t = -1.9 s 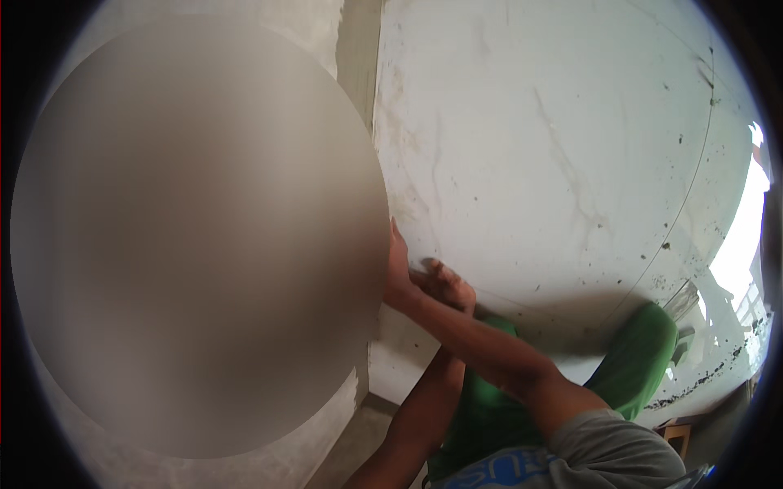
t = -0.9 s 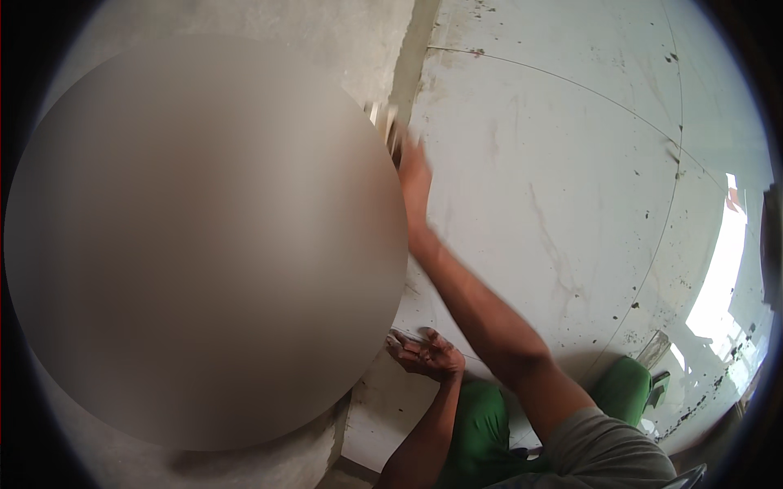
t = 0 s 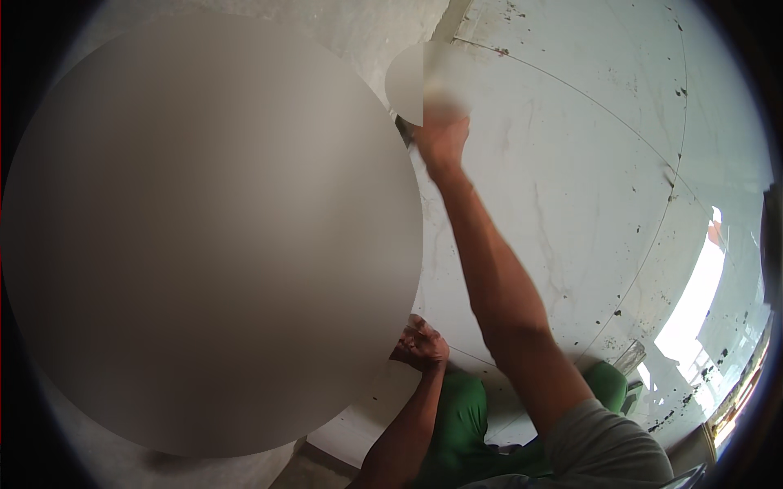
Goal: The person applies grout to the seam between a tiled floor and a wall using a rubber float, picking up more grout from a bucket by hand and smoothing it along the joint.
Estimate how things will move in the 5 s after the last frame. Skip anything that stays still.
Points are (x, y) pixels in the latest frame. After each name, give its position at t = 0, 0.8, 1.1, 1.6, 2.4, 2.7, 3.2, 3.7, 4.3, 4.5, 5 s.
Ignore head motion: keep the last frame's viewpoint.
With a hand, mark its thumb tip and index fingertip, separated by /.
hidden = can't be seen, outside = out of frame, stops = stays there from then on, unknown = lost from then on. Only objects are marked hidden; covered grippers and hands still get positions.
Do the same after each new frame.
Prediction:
cream-colored rubber grout float: (412, 108) (386, 195) (356, 266) (374, 193) (395, 174) (397, 158) (402, 136) (410, 134) (426, 105) (390, 77) (389, 149)
left hand: (418, 317)/(375, 319) (419, 320)/(383, 317) (433, 324)/(403, 312) (426, 329)/(400, 314) (419, 322)/(392, 314) (412, 321)/(384, 318) (415, 319)/(380, 319) (415, 321)/(381, 316) (419, 320)/(384, 317) (398, 331)/(371, 320) (411, 323)/(380, 322)
right hand: (424, 102)/(429, 101) (390, 200)/(402, 184) (344, 283)/(361, 263) (372, 205)/(388, 184) (383, 195)/(402, 176) (395, 173)/(408, 157) (398, 159)/(412, 137) (405, 145)/(419, 134) (428, 109)/(439, 103) (397, 80)/(417, 66) (382, 174)/(407, 138)

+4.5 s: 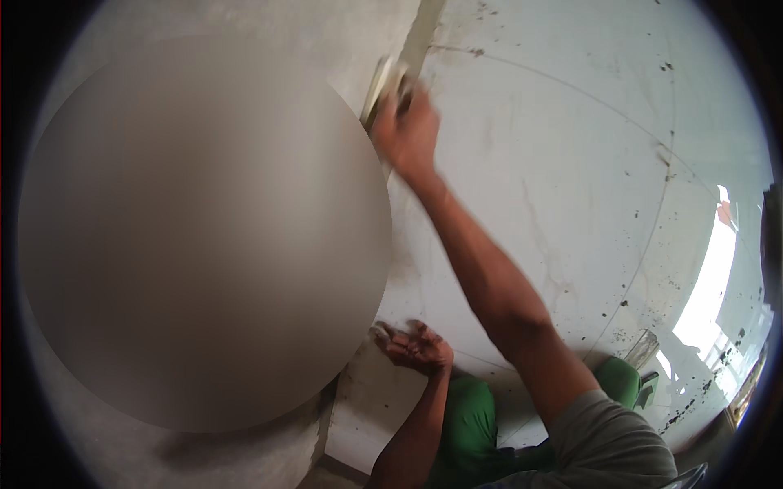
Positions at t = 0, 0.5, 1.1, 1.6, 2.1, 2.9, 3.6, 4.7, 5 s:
cream-colored rubber grout float: (383, 89) (387, 158) (375, 184) (388, 162) (385, 184) (381, 216) (388, 207) (369, 242) (376, 233)
left hand: (408, 334)/(382, 324) (422, 326)/(392, 327) (410, 332)/(390, 323) (393, 346)/(388, 327) (422, 331)/(414, 318) (422, 333)/(428, 323) (417, 334)/(427, 321) (417, 336)/(425, 330) (419, 337)/(428, 328)
right hand: (389, 92)/(408, 77) (382, 182)/(404, 146) (378, 202)/(395, 174) (392, 166)/(403, 148) (367, 267)/(385, 242) (370, 243)/(387, 220) (377, 224)/(393, 204) (358, 268)/(376, 238) (350, 277)/(367, 249)

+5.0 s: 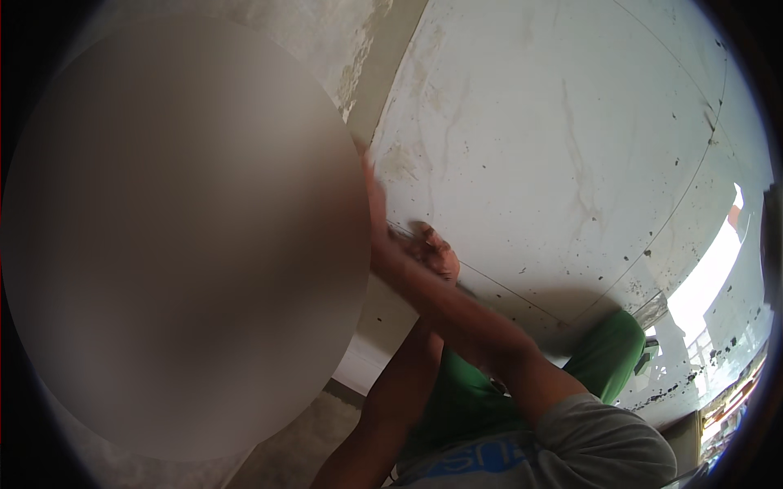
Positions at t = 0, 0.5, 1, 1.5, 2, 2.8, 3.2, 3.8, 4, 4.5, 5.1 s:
cream-colored rubber grout float: (373, 116) (389, 98) (340, 174) (369, 68) outside (626, 74) outside outside outside outside hidden
left hand: (416, 246)/(427, 236) (439, 229)/(430, 219) (424, 237)/(425, 222) (418, 230)/(387, 225) (430, 230)/(394, 223) (504, 59)/(466, 33) (543, 60)/(503, 33) (525, 84)/(487, 62) (517, 88)/(478, 69) (521, 92)/(477, 73) (534, 74)/(483, 52)
right hand: (339, 169)/(361, 137) (375, 117)/(398, 91) (349, 160)/(372, 129) (364, 76)/(378, 51) outside (649, 72)/(631, 59) outside outside outside outside unknown

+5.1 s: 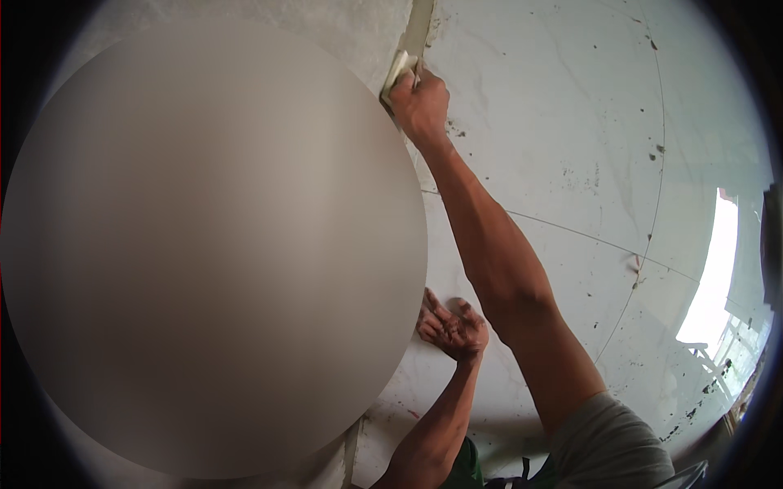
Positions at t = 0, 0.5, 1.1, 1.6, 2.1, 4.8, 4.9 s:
cream-colored rubber grout float: (399, 77) (412, 125) (403, 132) (396, 137) (407, 123) (383, 307) (385, 295)
left hand: (463, 305)/(425, 294) (466, 303)/(430, 292) (462, 307)/(434, 295) (467, 302)/(438, 291) (468, 299)/(432, 289) (406, 419)/(381, 418) (407, 419)/(382, 418)
right hand: (399, 84)/(403, 82) (405, 133)/(415, 119) (378, 164)/(398, 135) (395, 148)/(412, 131) (418, 120)/(426, 113) (380, 317)/(388, 296) (377, 300)/(389, 281)

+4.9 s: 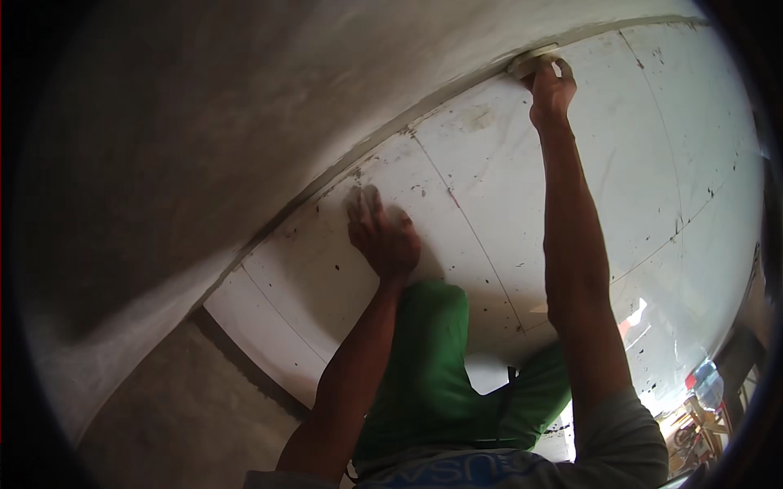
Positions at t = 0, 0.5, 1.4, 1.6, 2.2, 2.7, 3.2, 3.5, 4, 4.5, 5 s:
cream-colored rubber grout float: (533, 61) (337, 187) (487, 192) (519, 236) (464, 281) (386, 186) (376, 135) (358, 138) (344, 144) (372, 138) (445, 97)
left hand: (403, 216)/(375, 192) (350, 234)/(353, 208) (397, 211)/(364, 194) (399, 211)/(367, 194) (394, 211)/(365, 193) (286, 261)/(266, 260) (322, 253)/(295, 248) (322, 255)/(295, 250) (317, 256)/(289, 252) (325, 253)/(298, 248) (327, 250)/(301, 245)
right hand: (539, 53)/(541, 58) (335, 195)/(350, 173) (503, 190)/(503, 176) (542, 236)/(531, 220) (473, 284)/(465, 264) (391, 189)/(410, 161) (380, 144)/(398, 125) (363, 139)/(384, 117) (358, 145)/(373, 126) (392, 130)/(410, 113) (443, 98)/(462, 77)

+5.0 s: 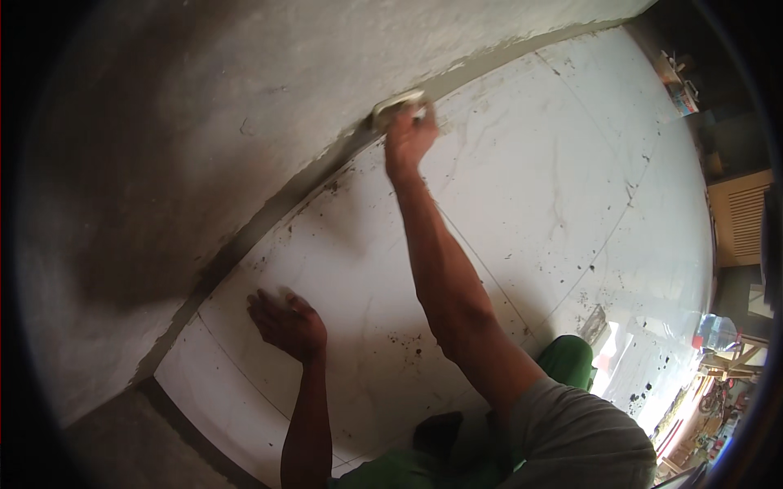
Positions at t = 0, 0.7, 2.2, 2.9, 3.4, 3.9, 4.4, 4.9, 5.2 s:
cream-colored rubber grout float: (399, 109) (406, 99) (427, 102) (303, 167) (264, 224) (262, 204) (330, 164) (310, 248) (472, 370)
left hand: (289, 296)/(259, 292) (281, 301)/(252, 299) (284, 298)/(255, 295) (276, 301)/(245, 296) (268, 333)/(238, 327) (267, 330)/(238, 326) (269, 331)/(239, 325) (246, 328)/(226, 324) (271, 323)/(251, 313)
right hand: (399, 104)/(410, 95) (423, 86)/(430, 80) (439, 93)/(436, 92) (310, 158)/(333, 143) (276, 207)/(293, 189) (270, 198)/(290, 177) (339, 149)/(340, 138) (318, 232)/(308, 234) (478, 369)/(473, 350)

